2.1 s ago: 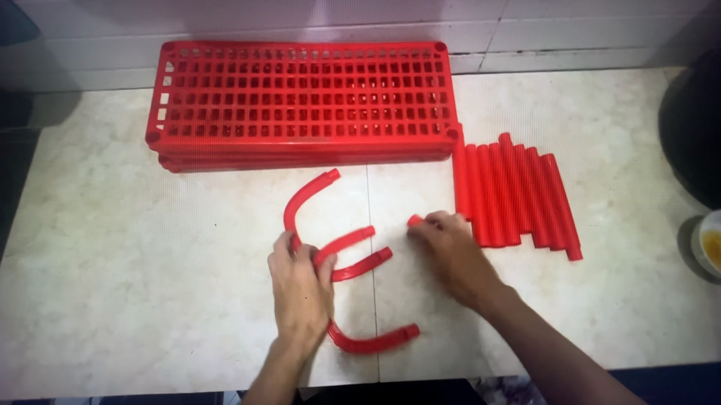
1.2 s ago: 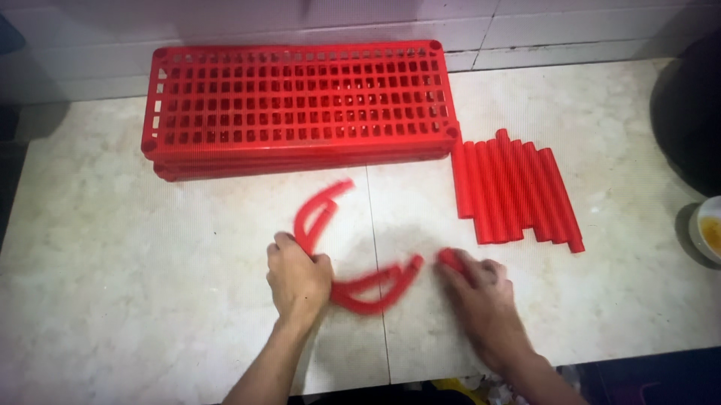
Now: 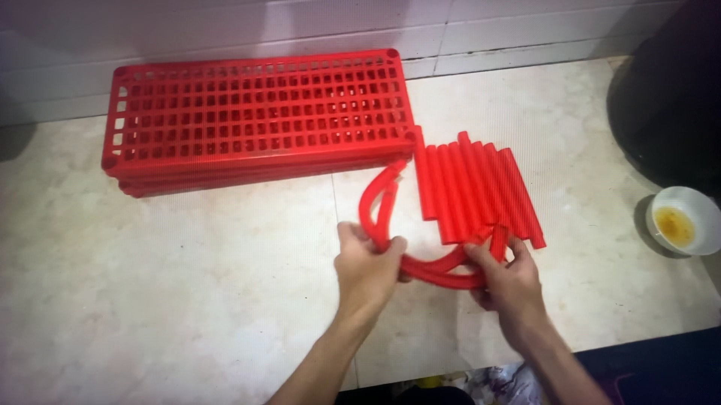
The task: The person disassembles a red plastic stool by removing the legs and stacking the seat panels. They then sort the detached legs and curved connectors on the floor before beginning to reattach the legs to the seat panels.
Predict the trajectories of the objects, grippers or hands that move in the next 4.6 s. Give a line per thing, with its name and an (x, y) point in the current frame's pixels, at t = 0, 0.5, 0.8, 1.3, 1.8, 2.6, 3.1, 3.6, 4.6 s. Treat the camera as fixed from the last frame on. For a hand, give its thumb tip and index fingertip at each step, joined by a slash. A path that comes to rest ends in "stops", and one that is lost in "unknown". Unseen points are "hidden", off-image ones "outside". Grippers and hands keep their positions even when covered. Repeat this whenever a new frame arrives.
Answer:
pair of curved red plastic handles: (417, 247) (506, 200) (515, 193) (516, 197) (529, 196) (541, 191) stops
red plastic lattice panel: (259, 113) (259, 113) (259, 113) (259, 113) (259, 113) (278, 124) (258, 196) (246, 246) (189, 277)
left hand: (399, 244)/(375, 233) (415, 222)/(397, 215) (337, 210)/(334, 210) (292, 197)/(292, 204) (258, 154)/(274, 167) (272, 155)/(285, 148) (251, 247)/(266, 233) (274, 281)/(298, 314) (300, 228)/(314, 208)
right hand: (471, 242)/(490, 236) (545, 221)/(543, 219) (559, 204)/(568, 208) (558, 216)/(557, 225) (568, 226)/(584, 224) (471, 208)/(457, 211) (440, 192)/(417, 196) (407, 221)/(391, 230) (413, 194)/(381, 204)

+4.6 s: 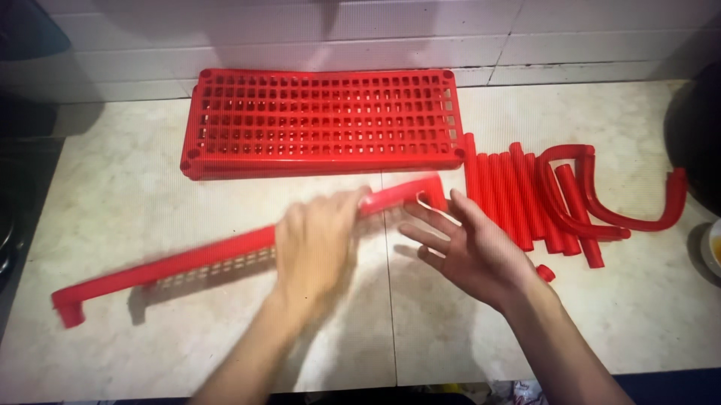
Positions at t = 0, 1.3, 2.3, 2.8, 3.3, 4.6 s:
straight red plastic tube: (472, 175) (452, 181) (471, 233) (464, 240) (465, 250) (462, 243)
left hand: (343, 217)/(357, 199) (354, 189)/(335, 167) (385, 193)/(364, 172) (367, 193)/(373, 184) (357, 201)/(367, 188) (363, 189)/(363, 183)
right hand: (457, 193)/(422, 201) (442, 222)/(437, 214) (433, 205)/(450, 183) (433, 193)/(437, 197) stops

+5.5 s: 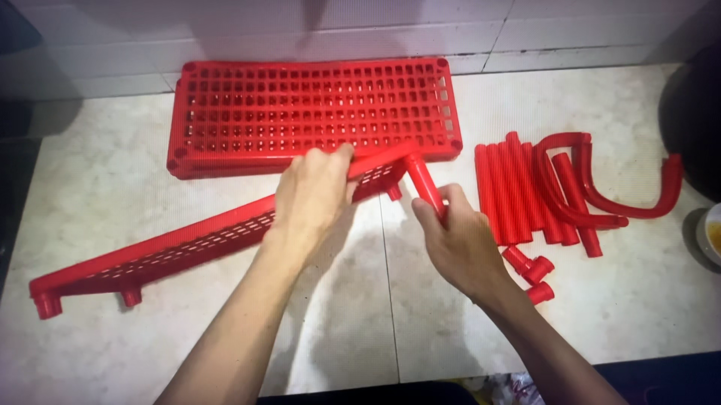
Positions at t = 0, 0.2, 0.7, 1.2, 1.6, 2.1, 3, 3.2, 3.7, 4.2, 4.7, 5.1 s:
red plastic lattice panel: (237, 232) (233, 238) (227, 239) stops
left hand: (351, 183)/(344, 162) (330, 185)/(328, 183) (324, 184)/(331, 180) (331, 182)/(338, 179) (329, 178)/(335, 177) (332, 178)/(344, 161) (326, 185)/(341, 169) (326, 184)/(341, 165) (329, 183)/(342, 167) (326, 182)/(341, 163) (331, 185)/(342, 171) (328, 184)/(345, 165)
right hand: (417, 197)/(430, 199) (421, 202)/(429, 208) (426, 201)/(410, 224) (426, 218)/(438, 213) (437, 193)/(413, 218) (425, 205)/(428, 212) (426, 199)/(413, 218) (429, 194)/(406, 217) (419, 205)/(432, 206) (421, 194)/(405, 214) (421, 206)/(427, 218) (420, 202)/(412, 218)

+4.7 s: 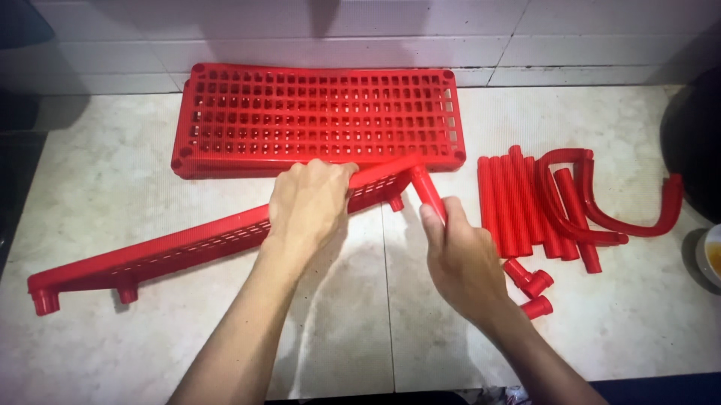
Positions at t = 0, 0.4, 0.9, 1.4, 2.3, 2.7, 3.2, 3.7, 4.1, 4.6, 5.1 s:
right hand: (426, 211)/(432, 224) (425, 208)/(417, 223) (435, 204)/(419, 222) (426, 209)/(430, 218) (427, 209)/(436, 202) (439, 198)/(412, 219) (428, 208)/(431, 205) (435, 198)/(412, 216) (423, 213)/(433, 209) (439, 194)/(415, 219) (428, 209)/(435, 215)

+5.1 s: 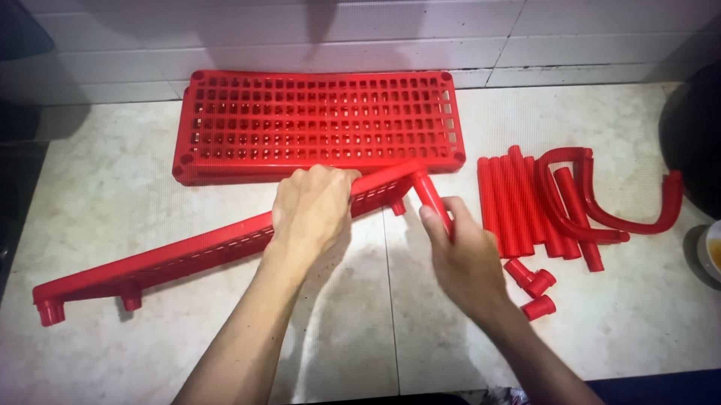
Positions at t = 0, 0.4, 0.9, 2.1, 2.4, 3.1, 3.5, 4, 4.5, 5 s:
right hand: (428, 211)/(434, 217) (440, 197)/(419, 228) (427, 211)/(431, 217) (432, 209)/(438, 220) (435, 200)/(425, 228) (432, 207)/(434, 211) (440, 195)/(415, 226) (429, 207)/(435, 218) (440, 201)/(419, 230) (416, 217)/(425, 223)

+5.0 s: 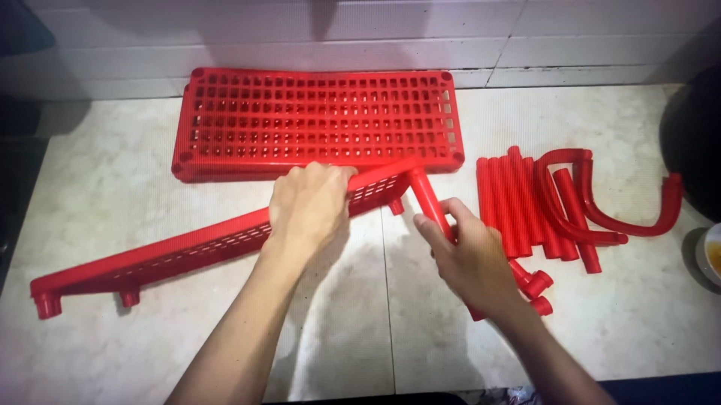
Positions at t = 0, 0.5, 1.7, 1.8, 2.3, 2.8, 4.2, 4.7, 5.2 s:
left hand: (335, 191)/(349, 178) (342, 186)/(355, 177) (339, 184)/(354, 175) (338, 185)/(352, 174) (340, 188)/(353, 177) (339, 190)/(354, 178) (368, 195)/(352, 185) (377, 177)/(394, 166) (374, 178)/(392, 165)
right hand: (418, 216)/(427, 222) (438, 208)/(424, 226) (430, 211)/(424, 222) (425, 218)/(434, 217) (439, 206)/(420, 224) (429, 214)/(429, 227) (434, 215)/(440, 216) (435, 214)/(440, 220) (439, 205)/(427, 233)

